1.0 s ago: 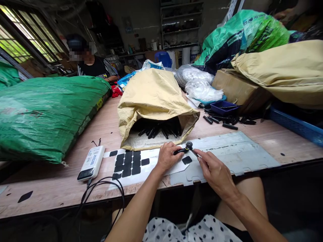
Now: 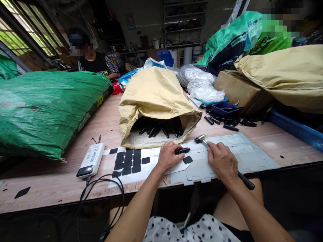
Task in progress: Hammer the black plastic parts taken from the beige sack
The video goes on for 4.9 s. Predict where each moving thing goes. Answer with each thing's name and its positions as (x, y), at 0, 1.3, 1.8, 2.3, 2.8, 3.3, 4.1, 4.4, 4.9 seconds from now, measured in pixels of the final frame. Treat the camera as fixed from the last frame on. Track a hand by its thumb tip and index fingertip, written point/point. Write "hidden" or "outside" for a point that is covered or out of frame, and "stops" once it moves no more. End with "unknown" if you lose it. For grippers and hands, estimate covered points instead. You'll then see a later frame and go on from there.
small mallet with black grip: (220, 158) (220, 158) (220, 158) (220, 158) (221, 159) (221, 158) (200, 156) (194, 160) (220, 156)
black plastic part: hidden hidden hidden (150, 132) (174, 145) (183, 150) stops
right hand: (210, 148)/(208, 142) (210, 149)/(209, 145) (210, 149)/(209, 145) (210, 149)/(209, 145) (210, 149)/(209, 145) (211, 148)/(209, 145) (200, 156)/(194, 150) (196, 159)/(190, 154) (213, 147)/(211, 142)

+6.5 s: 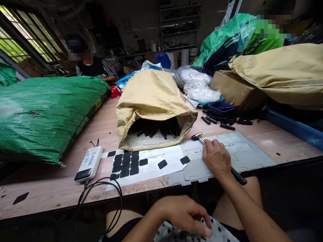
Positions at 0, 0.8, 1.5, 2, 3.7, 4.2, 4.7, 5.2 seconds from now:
small mallet with black grip: (216, 155) (215, 155) (212, 150) (196, 158) (217, 159) stops
black plastic part: hidden (162, 139) (179, 151) (179, 151) (180, 149) (204, 224) hidden hidden
left hand: (209, 237)/(207, 226) (164, 142)/(163, 142) (181, 154)/(180, 150) (181, 154)/(179, 150) (179, 148)/(180, 150) (206, 227)/(204, 221) unknown
right hand: (206, 146)/(206, 142) (207, 146)/(206, 143) (208, 147)/(205, 142) (199, 157)/(193, 149) (207, 150)/(205, 144) stops

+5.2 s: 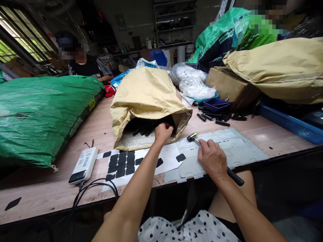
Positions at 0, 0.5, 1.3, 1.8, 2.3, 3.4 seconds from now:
small mallet with black grip: (211, 156) (212, 156) (197, 151) (187, 156) (209, 151) (212, 155)
black plastic part: hidden (168, 131) (177, 148) (175, 148) (177, 148) (185, 166)
left hand: (172, 128)/(172, 129) (171, 134)/(168, 134) (177, 151)/(176, 148) (176, 151)/(176, 148) (177, 152)/(176, 148) (183, 169)/(186, 169)
right hand: (202, 147)/(200, 141) (202, 147)/(200, 142) (198, 150)/(193, 142) (189, 157)/(182, 148) (205, 146)/(201, 139) (203, 146)/(200, 139)

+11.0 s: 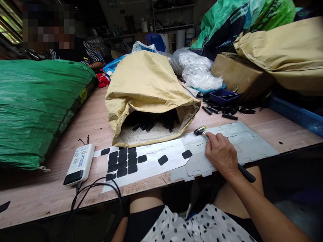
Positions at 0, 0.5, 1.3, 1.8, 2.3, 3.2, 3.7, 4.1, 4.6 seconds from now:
small mallet with black grip: (221, 151) (221, 153) (221, 152) (222, 151) (221, 151) (221, 151) (207, 150) (201, 153) (210, 146)
black plastic part: hidden hidden hidden hidden (165, 131) (181, 145) stops
right hand: (210, 142)/(208, 134) (210, 142)/(208, 134) (210, 142)/(209, 134) (211, 144)/(208, 135) (210, 144)/(208, 134) (211, 142)/(208, 134) (208, 149)/(201, 141) (204, 153)/(196, 143) (208, 145)/(203, 136)

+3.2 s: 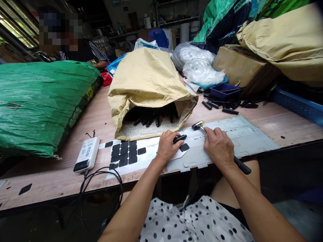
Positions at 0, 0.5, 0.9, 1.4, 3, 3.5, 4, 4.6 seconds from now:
small mallet with black grip: (218, 145) (203, 143) (197, 145) (205, 139) (218, 141) stops
black plastic part: hidden hidden hidden hidden hidden hidden (157, 122) (180, 136)
right hand: (208, 136)/(206, 129) (203, 142)/(198, 134) (199, 145)/(192, 136) (204, 138)/(199, 130) (210, 134)/(208, 127) stops

